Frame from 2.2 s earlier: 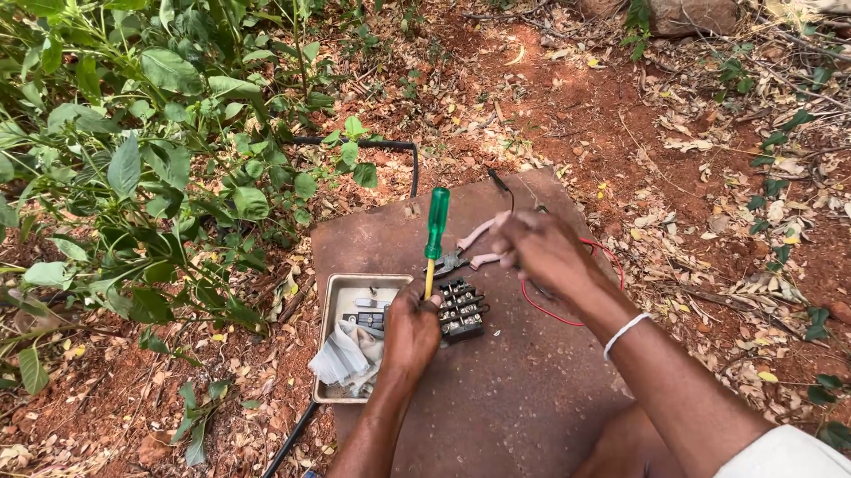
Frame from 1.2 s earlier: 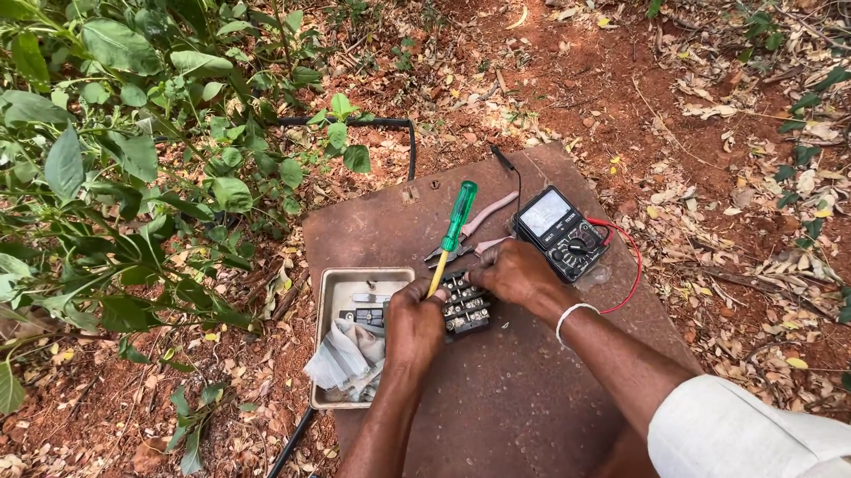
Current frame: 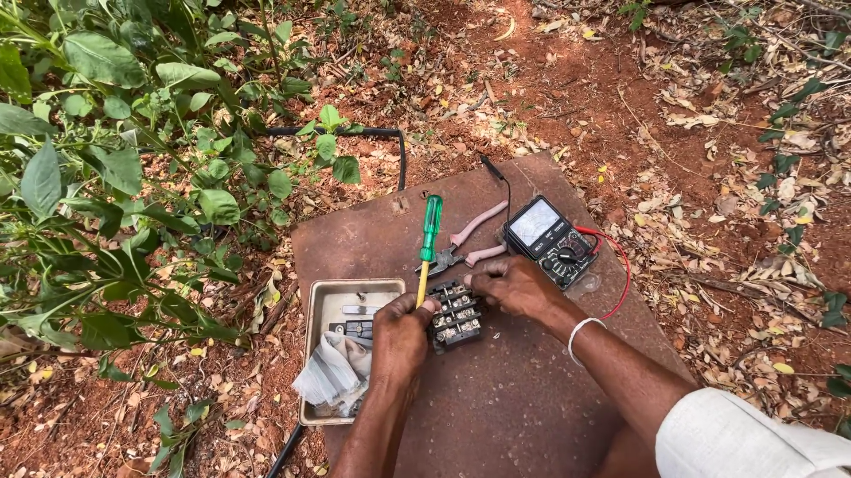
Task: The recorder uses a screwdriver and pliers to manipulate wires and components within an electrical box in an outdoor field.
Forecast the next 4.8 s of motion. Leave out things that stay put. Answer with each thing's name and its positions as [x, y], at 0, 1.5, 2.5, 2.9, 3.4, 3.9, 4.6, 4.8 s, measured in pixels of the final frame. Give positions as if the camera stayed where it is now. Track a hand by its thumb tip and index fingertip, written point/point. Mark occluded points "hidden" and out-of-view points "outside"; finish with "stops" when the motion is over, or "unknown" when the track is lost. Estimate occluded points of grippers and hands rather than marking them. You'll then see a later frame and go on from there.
small metal contact piece: hidden hidden hidden hidden hidden [472, 289] [492, 288] [492, 288]
left hand: [434, 300]/[442, 302] [434, 299]/[440, 295] [425, 294]/[430, 294] [427, 300]/[429, 299] [429, 298]/[422, 292] [434, 302]/[431, 300] [435, 304]/[440, 310] [434, 308]/[440, 315]
right hand: [471, 281]/[473, 279] [455, 296]/[449, 285] [456, 304]/[448, 291] [484, 286]/[489, 290] [480, 298]/[482, 305] [467, 300]/[475, 300] [494, 306]/[494, 306] [484, 309]/[489, 302]

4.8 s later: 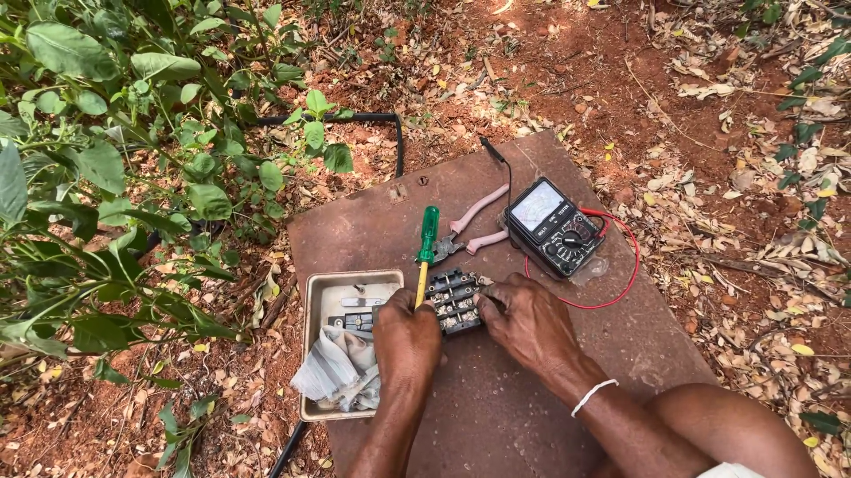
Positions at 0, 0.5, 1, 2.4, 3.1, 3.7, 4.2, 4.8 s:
green-handled screwdriver with yellow shaft: [427, 255] [427, 255] [430, 261] [429, 254] [432, 257] [430, 253] [423, 250] [404, 248]
right hand: [478, 301]/[484, 293] [479, 304]/[488, 306] [491, 305]/[491, 294] [477, 309]/[481, 296] [477, 296]/[483, 303] [494, 293]/[492, 293] [481, 317]/[487, 303] [488, 307]/[489, 303]

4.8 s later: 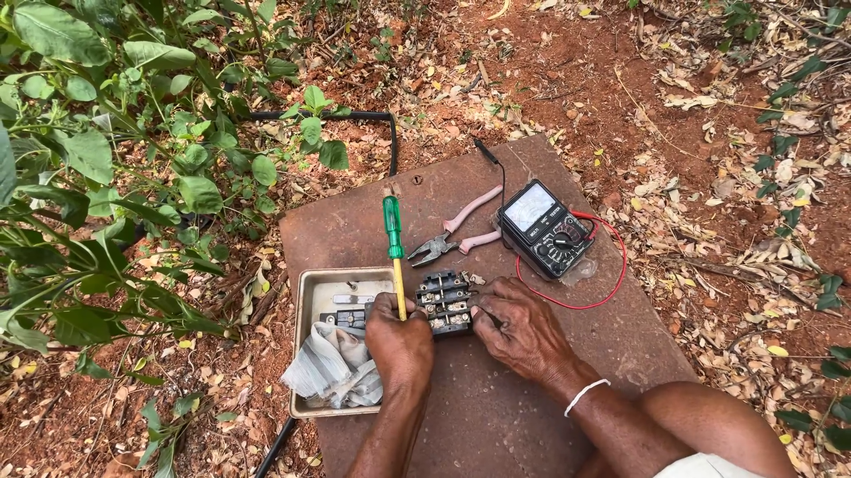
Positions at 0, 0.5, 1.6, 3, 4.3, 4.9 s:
green-handled screwdriver with yellow shaft: [396, 252] [383, 255] [390, 254] [423, 237] [427, 260] [440, 260]
left hand: [417, 312]/[412, 309] [418, 310]/[411, 311] [418, 312]/[414, 312] [451, 302]/[441, 307] [429, 311]/[417, 315] [428, 324]/[419, 315]
right hand: [479, 313]/[481, 309] [475, 314]/[473, 303] [473, 315]/[470, 304] [466, 313]/[460, 296] [463, 321]/[470, 323] [473, 313]/[478, 314]

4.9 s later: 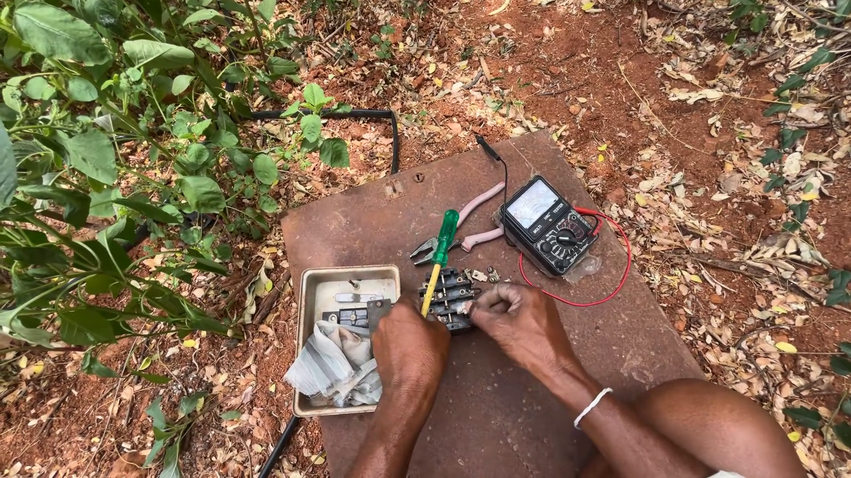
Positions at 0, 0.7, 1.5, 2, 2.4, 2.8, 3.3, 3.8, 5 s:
green-handled screwdriver with yellow shaft: [440, 259] [483, 232] [518, 242] [496, 257] [459, 267] [454, 275] [457, 273] [500, 251] [463, 269]
left hand: [429, 324]/[419, 315] [469, 297]/[459, 273] [509, 301]/[498, 288] [412, 289]/[415, 304] [425, 305]/[417, 312] [429, 307]/[423, 311] [423, 301]/[420, 306] [480, 276]/[478, 268] [425, 299]/[432, 299]
right hand: [475, 313]/[480, 314] [519, 270]/[507, 272] [517, 256]/[501, 262] [499, 265]/[486, 270] [477, 287]/[470, 283] [470, 294]/[464, 281] [472, 291]/[465, 279] [507, 274]/[495, 268] [476, 285]/[470, 280]

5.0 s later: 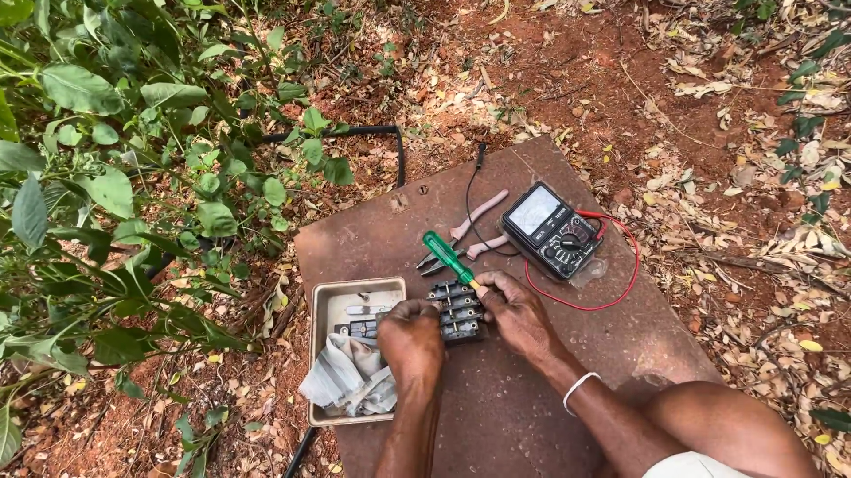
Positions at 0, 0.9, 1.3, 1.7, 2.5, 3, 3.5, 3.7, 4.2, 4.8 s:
green-handled screwdriver with yellow shaft: [467, 276] [540, 228] [550, 244] [540, 244] [482, 265] [473, 277] [468, 279] [465, 286] [481, 292] [501, 245]
left hand: [430, 307]/[438, 307] [457, 333]/[439, 272] [458, 350]/[438, 278] [457, 367]/[443, 287] [441, 374]/[457, 301] [425, 355]/[436, 293] [445, 346]/[426, 280] [461, 327]/[421, 276] [485, 350]/[438, 306] [489, 356]/[453, 276]
right hand: [480, 291]/[474, 286] [530, 245]/[511, 252] [533, 249]/[519, 256] [525, 248]/[512, 258] [484, 282]/[476, 280] [460, 344]/[473, 290] [448, 329]/[469, 269] [456, 325]/[478, 277] [488, 336]/[482, 283] [472, 218]/[474, 229]

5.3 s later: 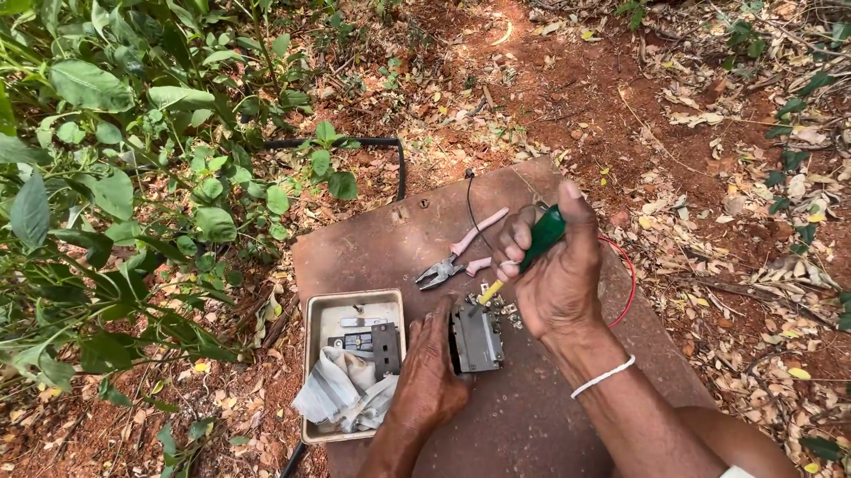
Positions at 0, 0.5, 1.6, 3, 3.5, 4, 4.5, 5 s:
green-handled screwdriver with yellow shaft: [520, 263] [520, 264] [512, 280] [491, 285] [495, 278] [495, 278] [492, 285] [479, 288]
left hand: [460, 376]/[449, 295] [482, 380]/[435, 296] [481, 383]/[454, 305] [481, 374]/[445, 294] [481, 376]/[445, 292] [478, 374]/[444, 294] [481, 375]/[448, 295] [473, 374]/[442, 295]
right hand: [580, 187]/[529, 245] [593, 196]/[538, 245] [570, 228]/[532, 257] [484, 262]/[511, 253] [491, 290]/[479, 231] [501, 288]/[483, 238] [494, 292]/[474, 243] [501, 281]/[485, 237]

